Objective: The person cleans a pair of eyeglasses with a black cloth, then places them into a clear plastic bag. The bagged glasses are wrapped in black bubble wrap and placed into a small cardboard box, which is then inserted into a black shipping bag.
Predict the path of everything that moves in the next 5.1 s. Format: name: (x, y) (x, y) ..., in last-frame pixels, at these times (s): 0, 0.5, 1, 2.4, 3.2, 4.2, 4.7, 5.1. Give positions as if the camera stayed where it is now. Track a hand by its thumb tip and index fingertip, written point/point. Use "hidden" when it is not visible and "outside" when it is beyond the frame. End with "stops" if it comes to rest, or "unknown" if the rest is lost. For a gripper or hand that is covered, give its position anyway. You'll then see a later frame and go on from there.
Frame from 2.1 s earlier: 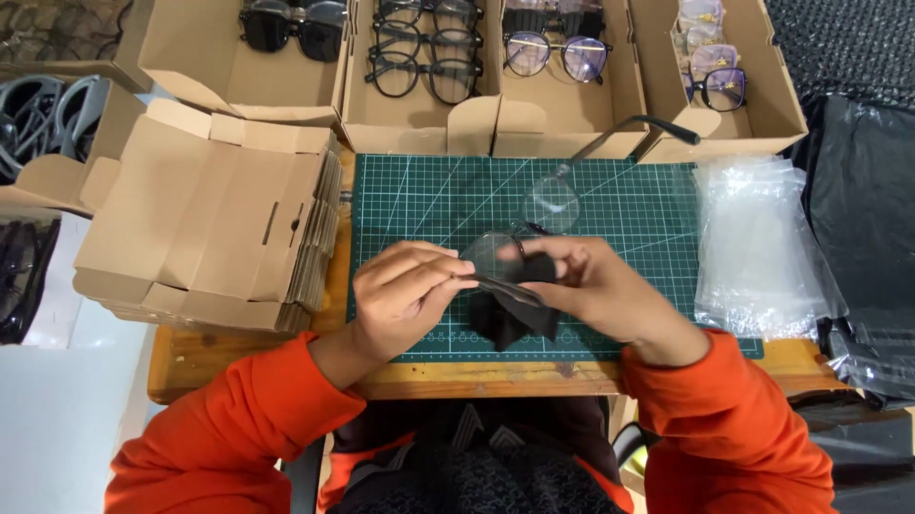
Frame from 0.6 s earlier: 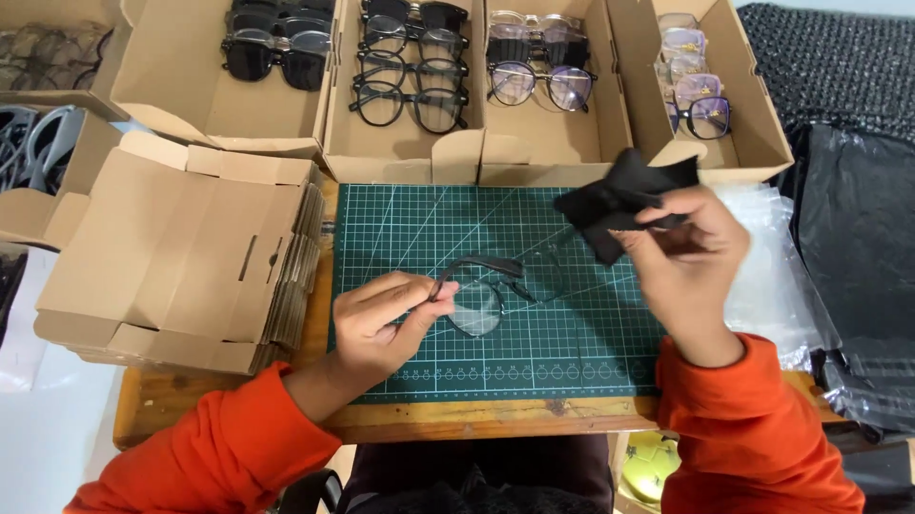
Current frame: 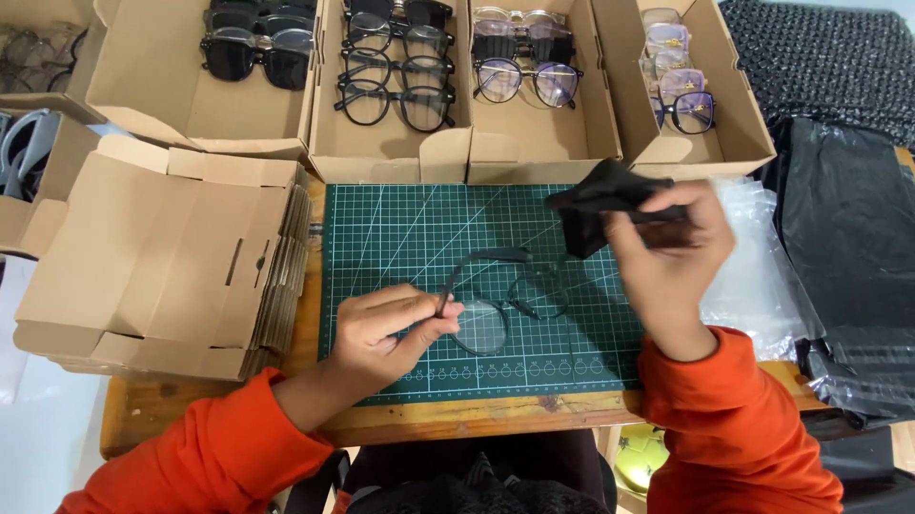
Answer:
gray-framed eyeglasses: (510, 300) (505, 282) (499, 285) (493, 284) (474, 283) (461, 283) (474, 301) (513, 338)
black cleaning cloth: (608, 204) (548, 233) (556, 223) (684, 186) (570, 280) (571, 280) (516, 338) (643, 297)
left hand: (454, 322)/(457, 307) (448, 313)/(449, 298) (450, 317)/(454, 311) (473, 339)/(465, 329) (497, 353)/(482, 336) (495, 357)/(478, 338) (487, 384)/(467, 335) (475, 330)/(475, 307)
right hand: (612, 204)/(647, 210) (543, 236)/(580, 168) (561, 224)/(613, 154) (682, 192)/(719, 180) (596, 286)/(690, 178) (576, 301)/(667, 167) (527, 342)/(572, 215) (630, 272)/(654, 148)

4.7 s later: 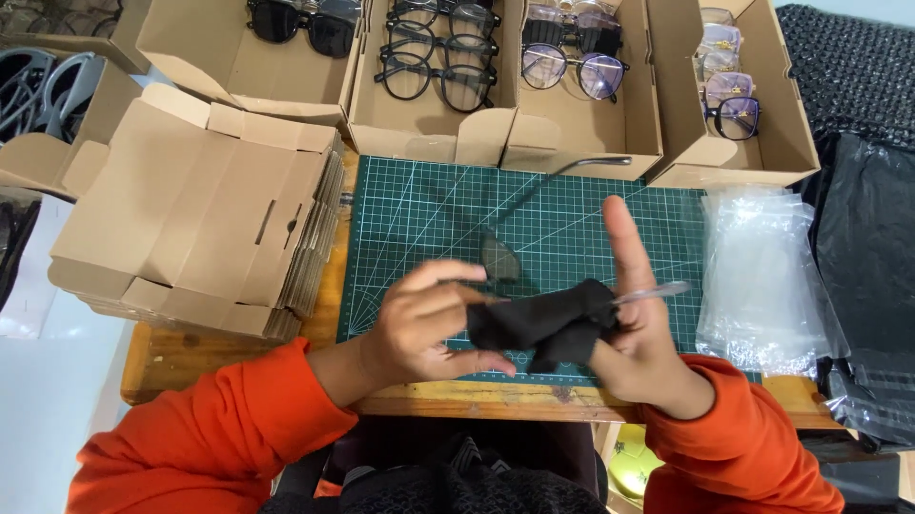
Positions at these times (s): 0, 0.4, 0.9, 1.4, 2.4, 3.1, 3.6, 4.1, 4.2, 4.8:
gray-framed eyeglasses: (508, 283) (543, 323) (536, 277) (548, 285) (554, 278) (549, 264) (546, 261) (550, 278) (548, 273) (573, 264)
black cleaning cloth: (548, 323) (682, 294) (617, 274) (607, 266) (615, 267) (601, 253) (602, 253) (611, 266) (594, 252) (558, 288)
left hand: (512, 366)/(496, 316) (501, 313)/(504, 290) (479, 338)/(491, 274) (502, 338)/(504, 282) (497, 324)/(500, 278) (494, 311)/(492, 266) (489, 303)/(487, 259) (499, 321)/(494, 280) (496, 320)/(487, 280) (506, 325)/(507, 292)
right hand: (559, 327)/(618, 205) (675, 267)/(710, 145) (654, 253)/(611, 206) (608, 258)/(653, 210) (603, 249)/(687, 170) (601, 246)/(694, 160) (610, 242)/(696, 162) (625, 237)/(710, 164) (614, 244)/(690, 153) (548, 290)/(597, 174)

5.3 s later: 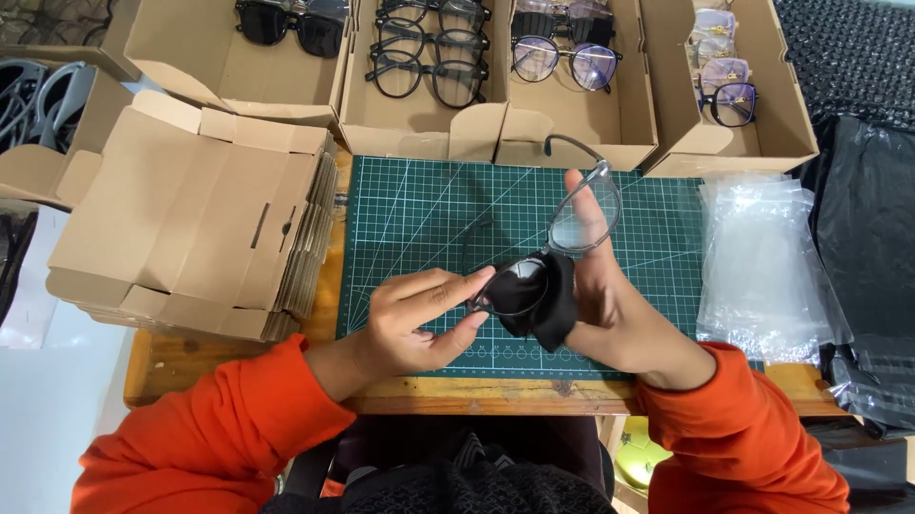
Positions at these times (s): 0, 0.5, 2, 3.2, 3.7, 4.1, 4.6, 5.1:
gray-framed eyeglasses: (550, 251) (557, 261) (564, 267) (554, 268) (572, 271) (554, 261) (600, 272) (499, 258)
black cleaning cloth: (535, 297) (534, 302) (542, 300) (546, 307) (551, 300) (551, 297) (568, 300) (535, 247)
left hand: (482, 310)/(484, 274) (499, 339)/(498, 292) (500, 324)/(505, 290) (501, 331)/(511, 293) (500, 329)/(511, 297) (499, 321)/(507, 288) (494, 326)/(502, 287) (437, 274)/(458, 270)
right hand: (537, 325)/(572, 176) (518, 310)/(566, 175) (523, 309)/(539, 213) (539, 301)/(531, 223) (532, 303)/(531, 230) (533, 301)/(555, 208) (547, 304)/(563, 253) (545, 265)/(507, 249)

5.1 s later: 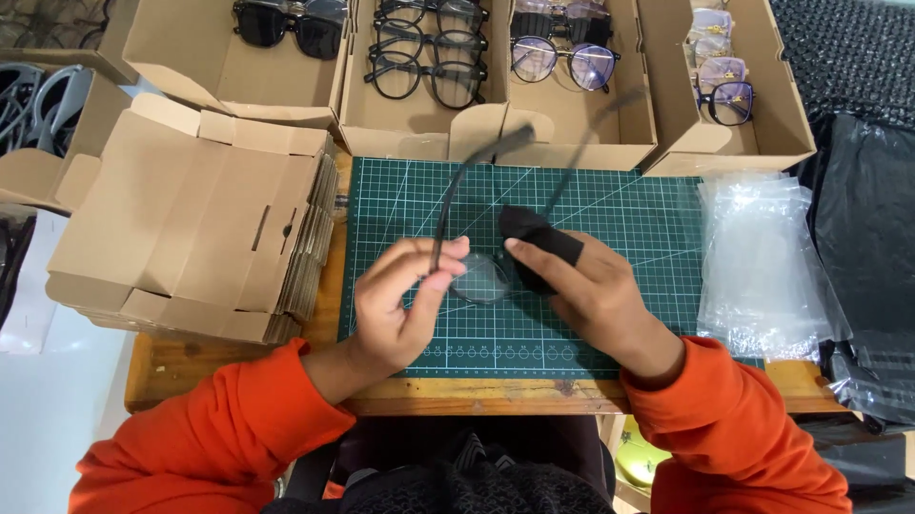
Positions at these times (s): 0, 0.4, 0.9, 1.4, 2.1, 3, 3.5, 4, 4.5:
gray-framed eyeglasses: (503, 257) (486, 245) (513, 280) (502, 274) (510, 279) (472, 227) (502, 248) (505, 216) (514, 243)
black cleaning cloth: (539, 246) (623, 222) (560, 241) (586, 218) (650, 190) (539, 272) (539, 263) stops
left hand: (442, 274)/(462, 270) (403, 240)/(431, 236) (444, 282)/(460, 284) (443, 274)/(462, 268) (450, 276)/(466, 267) (388, 226)/(409, 221) (427, 242)/(445, 233) (427, 216)/(434, 196) (436, 224)/(446, 197)
right hand: (548, 264)/(510, 249) (631, 227)/(644, 185) (580, 229)/(574, 175) (604, 217)/(622, 159) (680, 192)/(714, 130) (545, 297)/(549, 201) (584, 224)/(583, 210) (593, 216)/(602, 193) (611, 190)/(626, 155)

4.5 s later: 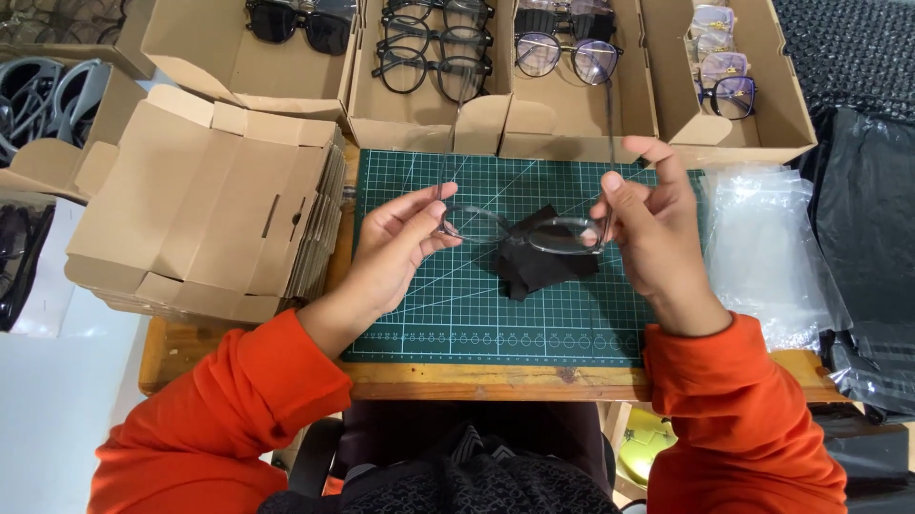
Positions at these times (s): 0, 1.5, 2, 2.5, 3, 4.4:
gray-framed eyeglasses: (518, 228) (531, 252) (542, 266) (818, 327) outside outside
clear plastic bag: (765, 254) (765, 254) (765, 254) (765, 254) (753, 256) (875, 227)
left hand: (441, 209)/(451, 184) (466, 252)/(480, 214) (483, 274)/(507, 244) (660, 248)/(698, 226) (731, 238)/(768, 191) (883, 174)/(874, 182)
right hand: (612, 176)/(627, 143) (530, 233)/(523, 235) (545, 232)/(544, 232) (777, 317)/(809, 297) (860, 335)/outside (866, 327)/(892, 331)

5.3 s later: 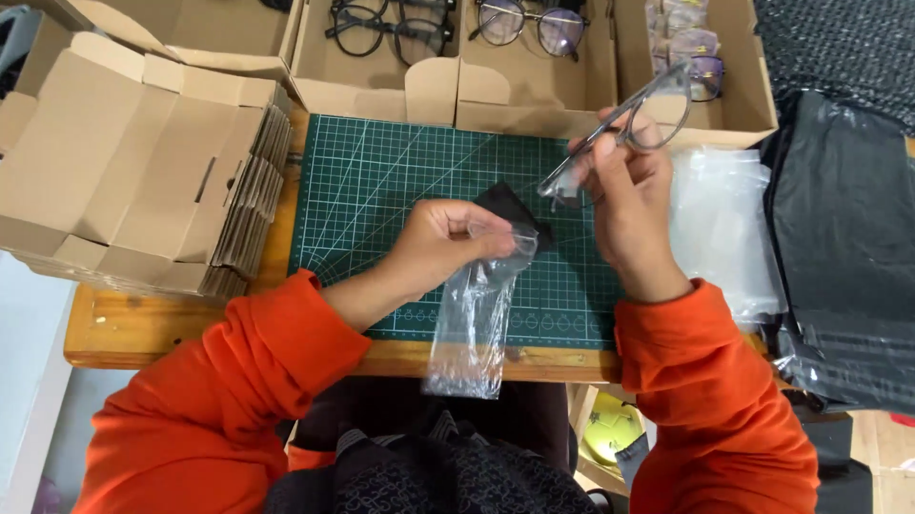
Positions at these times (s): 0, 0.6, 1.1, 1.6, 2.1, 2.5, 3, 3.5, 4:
gray-framed eyeglasses: (618, 138) (589, 169) (548, 192) (528, 202) (493, 252) (498, 260) (485, 270) (500, 271) (486, 266)
clear plastic bag: (478, 311) (482, 306) (482, 314) (486, 318) (487, 291) (496, 270) (488, 259) (508, 252) (489, 258)
left hand: (514, 244)/(513, 223) (514, 245)/(512, 215) (518, 248)/(516, 215) (517, 250)/(529, 229) (502, 225)/(517, 213) (511, 244)/(510, 195) (508, 222)/(516, 199) (507, 225)/(514, 199) (504, 222)/(493, 173)
right hand: (607, 138)/(606, 120) (571, 167)/(574, 149) (508, 216)/(541, 164) (575, 168)/(572, 136) (494, 238)/(494, 187) (508, 215)/(514, 182) (507, 215)/(504, 210) (532, 191)/(554, 169) (515, 231)/(496, 182)

